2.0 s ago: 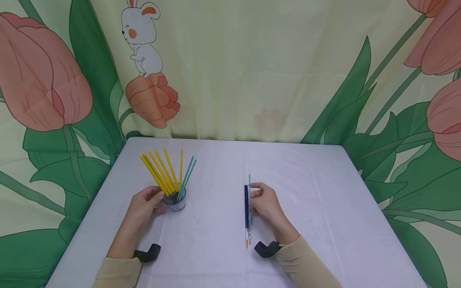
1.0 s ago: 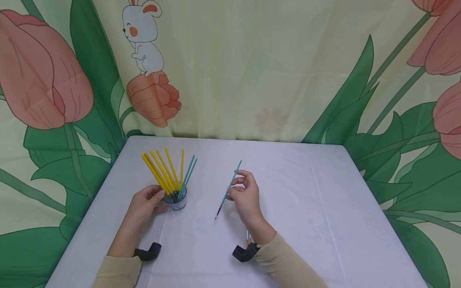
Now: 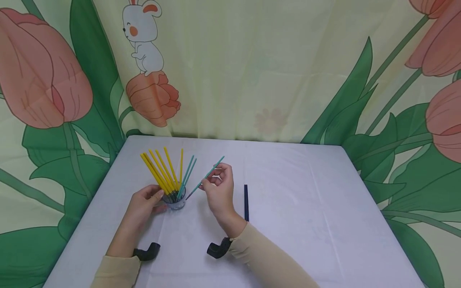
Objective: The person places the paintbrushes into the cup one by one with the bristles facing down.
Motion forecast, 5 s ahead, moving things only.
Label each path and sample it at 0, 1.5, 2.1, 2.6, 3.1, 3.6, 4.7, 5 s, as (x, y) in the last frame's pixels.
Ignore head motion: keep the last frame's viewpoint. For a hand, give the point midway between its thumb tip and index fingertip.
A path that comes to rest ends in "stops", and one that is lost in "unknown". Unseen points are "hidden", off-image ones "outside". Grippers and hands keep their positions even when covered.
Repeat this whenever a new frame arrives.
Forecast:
teal paintbrush: (204, 179) (190, 181) stops
right hand: (210, 173) (193, 180) (204, 182) (219, 182) (237, 182) (248, 188) (252, 200) (252, 200)

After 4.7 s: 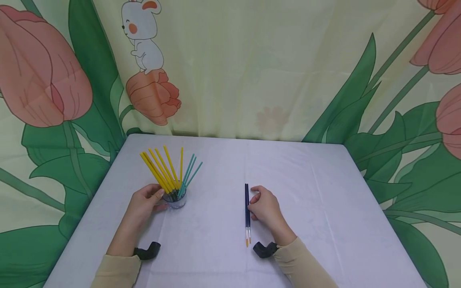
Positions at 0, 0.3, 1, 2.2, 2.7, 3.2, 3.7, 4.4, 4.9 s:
dark blue paintbrush: (249, 214) (249, 213) (251, 215) (240, 203) (228, 196) (216, 190) (207, 182) (196, 178) (189, 182)
right hand: (253, 199) (252, 199) (253, 199) (245, 189) (236, 182) (225, 178) (216, 172) (202, 171) (194, 179)

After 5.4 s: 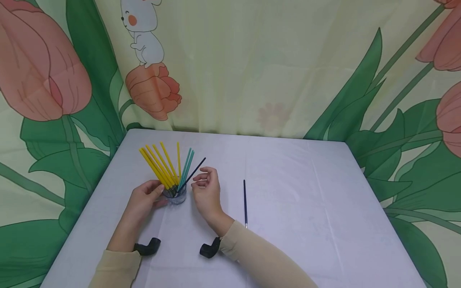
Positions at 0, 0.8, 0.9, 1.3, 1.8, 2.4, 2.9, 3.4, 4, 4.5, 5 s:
dark blue paintbrush: (246, 211) (246, 211) (246, 211) (246, 211) (246, 211) (248, 211) (247, 211) (250, 210) (239, 198) (229, 191) (214, 178)
right hand: (197, 176) (213, 178) (216, 178) (230, 180) (246, 185) (251, 193) (250, 196) (250, 195) (241, 186) (233, 178) (221, 170)

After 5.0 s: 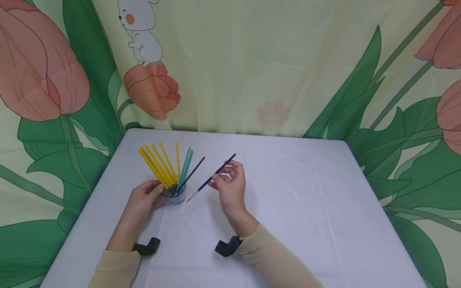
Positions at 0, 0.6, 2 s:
dark blue paintbrush: (211, 178) (200, 171) (190, 182)
right hand: (220, 169) (209, 165) (197, 179)

